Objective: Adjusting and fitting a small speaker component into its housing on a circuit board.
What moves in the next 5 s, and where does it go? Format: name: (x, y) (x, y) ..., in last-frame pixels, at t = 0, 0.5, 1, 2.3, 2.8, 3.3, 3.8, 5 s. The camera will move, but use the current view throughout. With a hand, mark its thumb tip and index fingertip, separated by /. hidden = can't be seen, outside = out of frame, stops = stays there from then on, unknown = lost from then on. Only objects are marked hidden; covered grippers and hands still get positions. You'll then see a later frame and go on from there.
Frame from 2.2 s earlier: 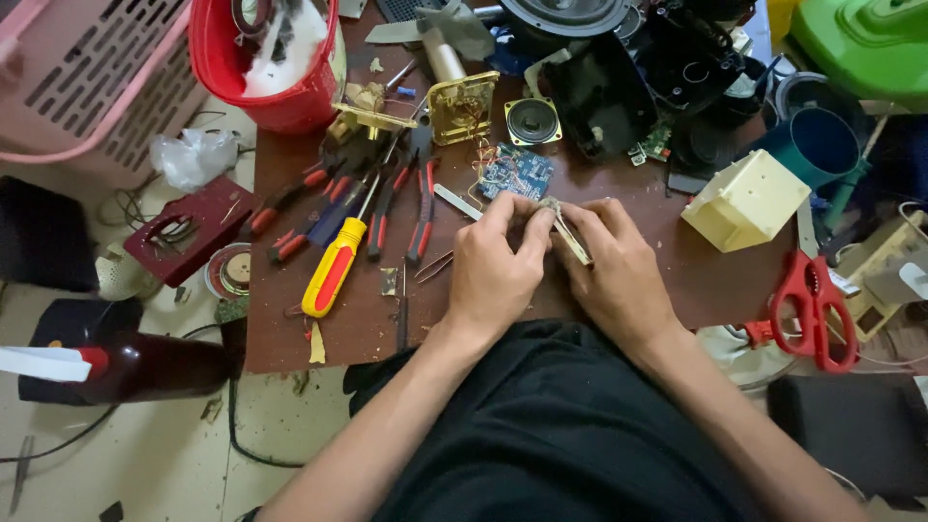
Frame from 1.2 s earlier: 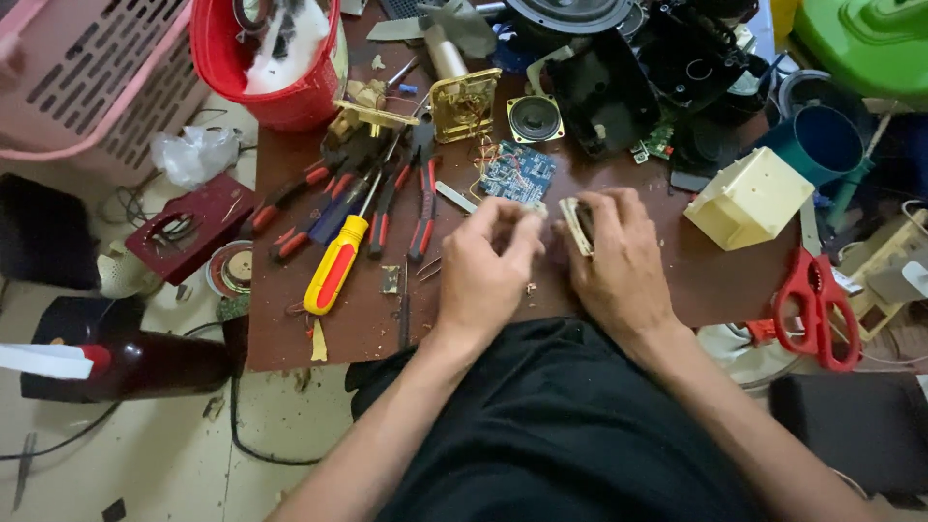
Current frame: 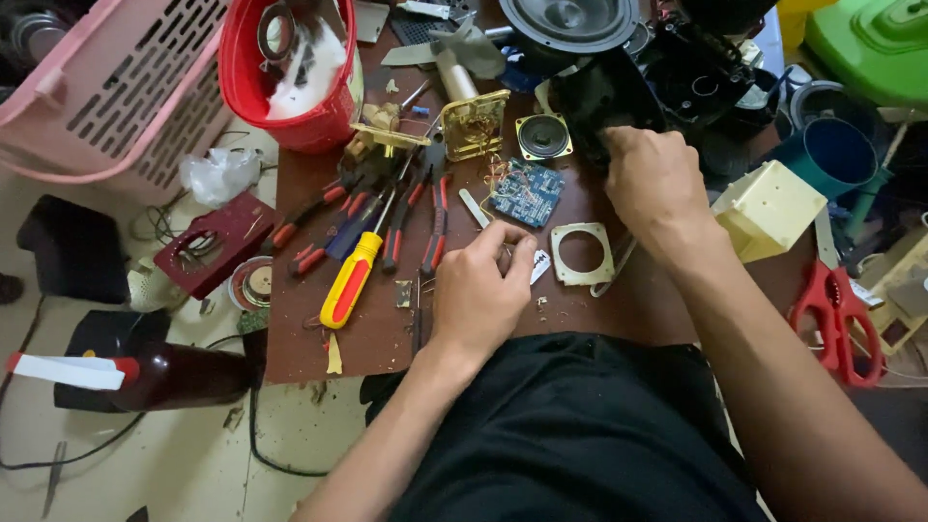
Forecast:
cream square plastic speaker frame: (581, 254) (581, 254) (581, 254) (581, 256) (579, 245) (581, 235) stops
left hand: (534, 246)/(534, 247) (533, 245)/(533, 248) (536, 246)/(535, 249) (537, 242)/(538, 233) (534, 235)/(533, 232) (577, 250)/(573, 248) (581, 240)/(567, 247) (573, 255)/(563, 259)
right hand: (622, 156)/(604, 141) (628, 146)/(616, 131) (614, 155)/(621, 151) (573, 301)/(579, 210) (560, 277)/(595, 198) (570, 272)/(592, 204) stops

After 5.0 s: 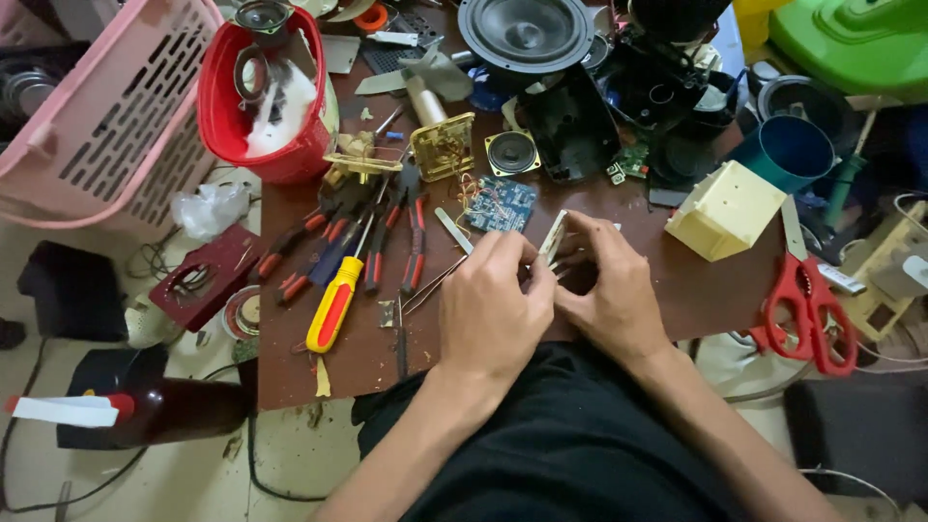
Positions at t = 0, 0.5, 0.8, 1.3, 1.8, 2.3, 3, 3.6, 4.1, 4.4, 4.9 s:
cream square plastic speaker frame: (552, 242) (557, 234) (556, 235) (554, 235) (553, 236) (553, 245) (556, 251) (558, 257) (576, 250) (573, 249) (585, 244)
left hand: (540, 264)/(531, 268) (555, 236)/(544, 236) (563, 211)/(551, 211) (552, 222)/(543, 227) (550, 238)/(537, 243) (543, 263)/(531, 266) (559, 207)/(546, 214) (544, 228)/(540, 233) (566, 240)/(560, 244) (558, 244)/(553, 251) (562, 236)/(553, 245)
right hand: (543, 279)/(563, 213) (531, 289)/(556, 217) (524, 291)/(553, 223) (527, 291)/(552, 219) (533, 289)/(556, 218) (541, 278)/(561, 215) (538, 279)/(555, 215) (545, 290)/(550, 211) (562, 281)/(578, 241) (558, 277)/(571, 249) (564, 270)/(582, 242)

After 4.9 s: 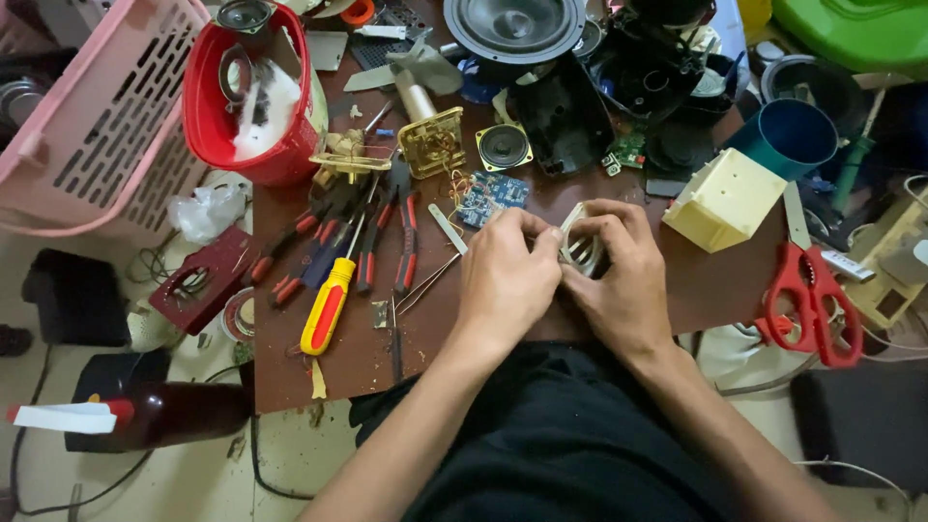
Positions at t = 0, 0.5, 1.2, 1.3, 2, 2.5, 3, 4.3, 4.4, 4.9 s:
cream square plastic speaker frame: (579, 238) (596, 230) (610, 238) (608, 238) (547, 266) (540, 252) (552, 247) (532, 242) stops
razor blade: hidden hidden (502, 267) (502, 267) (504, 248) (506, 234) hidden (516, 224) stops
left hand: (553, 231)/(546, 240) (564, 191)/(559, 194) (484, 226)/(484, 210) (473, 261)/(466, 244) (483, 256)/(473, 245) (515, 241)/(516, 232) (518, 244)/(521, 245) (517, 234)/(516, 243) stops
right hand: (559, 264)/(576, 235) (562, 237)/(603, 219) (587, 220)/(588, 240) (598, 218)/(601, 242) (539, 260)/(551, 262) (539, 260)/(546, 260) (548, 263)/(559, 266) (534, 260)/(546, 266) stops

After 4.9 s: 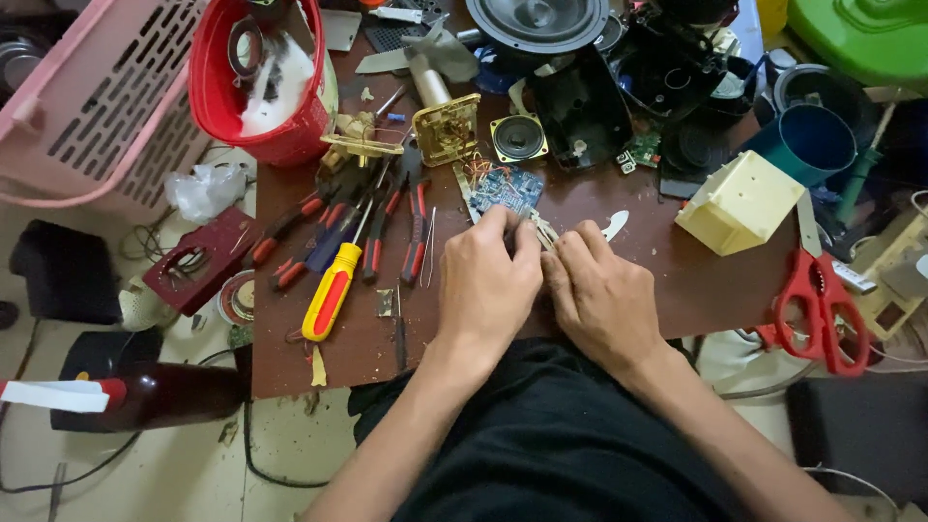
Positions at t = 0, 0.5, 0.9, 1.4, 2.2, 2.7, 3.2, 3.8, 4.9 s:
razor blade: (525, 216) (511, 225) (499, 223) hidden hidden hidden hidden hidden hidden
left hand: (527, 225)/(525, 240) (512, 231)/(517, 245) (499, 230)/(509, 239) (514, 230)/(514, 236) (522, 232)/(521, 241) (523, 236)/(520, 245) (528, 244)/(527, 247) (519, 230)/(519, 236) (521, 226)/(522, 229)
right hand: (544, 256)/(559, 263) (537, 261)/(552, 261) (529, 279)/(541, 265) (538, 261)/(550, 251) stops

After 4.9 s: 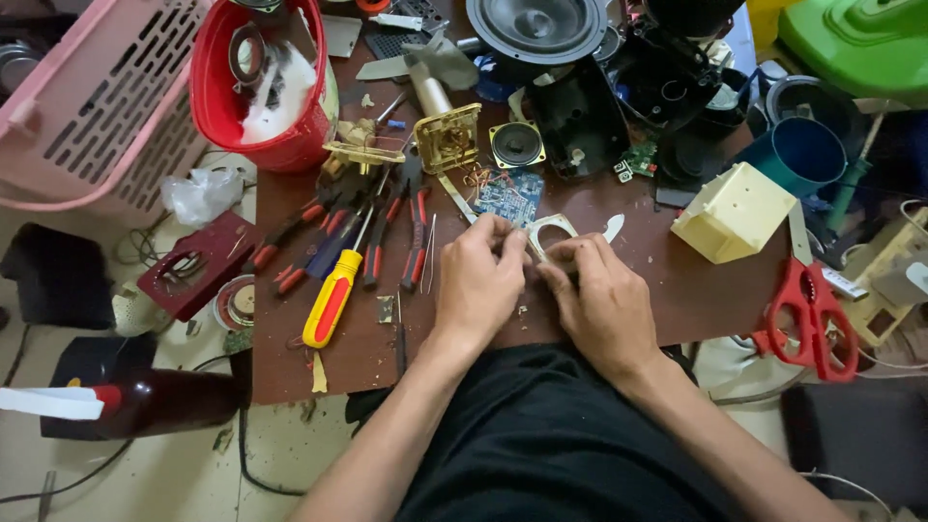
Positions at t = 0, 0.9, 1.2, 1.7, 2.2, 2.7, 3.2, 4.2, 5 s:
cream square plastic speaker frame: (554, 242) (555, 237) (558, 241) (553, 234) (564, 226) (531, 239) stops
white plastic loop strip: (610, 231) (610, 231) (610, 231) (610, 231) (605, 238) (638, 210) stops
left hand: (521, 234)/(523, 237) (553, 259)/(555, 252) (523, 240)/(526, 242) (515, 236)/(523, 236) (512, 232)/(517, 238) (505, 231)/(512, 241) (509, 229)/(509, 240) (519, 221)/(516, 231) (518, 231)/(518, 241)
right hand: (541, 266)/(555, 258) (563, 253)/(559, 256) (609, 234)/(599, 261) (552, 268)/(556, 250) (572, 246)/(574, 238) (536, 259)/(547, 260) (526, 265)/(540, 262) stops

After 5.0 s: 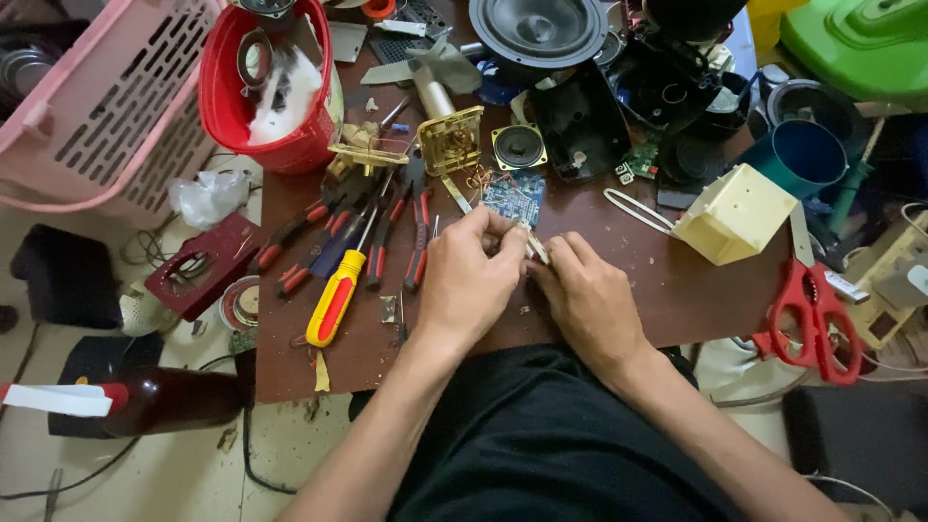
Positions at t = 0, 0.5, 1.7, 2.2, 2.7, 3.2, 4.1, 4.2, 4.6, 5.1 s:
cream square plastic speaker frame: (535, 245) (535, 245) (539, 241) (539, 243) (538, 242) (535, 255) (554, 252) (549, 249) (547, 243) (549, 255)
left hand: (519, 232)/(520, 242) (520, 224)/(521, 234) (526, 227)/(525, 236) (529, 226)/(527, 237) (523, 225)/(523, 237) (511, 220)/(514, 222) (532, 245)/(540, 249) (526, 242)/(535, 247) (535, 238)/(544, 241) (543, 245)/(547, 243)
right hand: (526, 266)/(544, 264) (526, 267)/(541, 264) (530, 264)/(546, 263) (533, 262)/(545, 263) (529, 262)/(545, 262) (550, 252)/(544, 234) (550, 258)/(543, 208) (544, 257)/(542, 210) (548, 272)/(543, 205) (536, 278)/(535, 245)

